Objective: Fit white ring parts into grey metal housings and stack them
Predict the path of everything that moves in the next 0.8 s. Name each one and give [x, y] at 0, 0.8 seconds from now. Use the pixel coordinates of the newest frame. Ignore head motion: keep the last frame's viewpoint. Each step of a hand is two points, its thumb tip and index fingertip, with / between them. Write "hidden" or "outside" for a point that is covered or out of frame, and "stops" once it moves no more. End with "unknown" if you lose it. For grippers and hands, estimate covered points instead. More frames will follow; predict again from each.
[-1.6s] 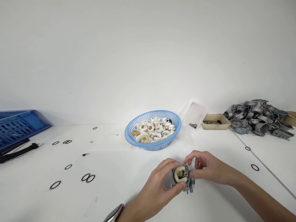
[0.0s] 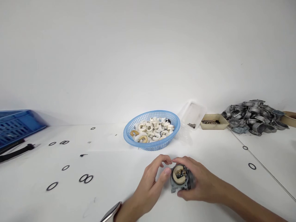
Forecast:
grey metal housing with white ring: [181, 177] [252, 133]
left hand: [168, 166]/[172, 165] [171, 175]/[175, 175]
right hand: [182, 197]/[171, 164] [244, 132]/[250, 127]

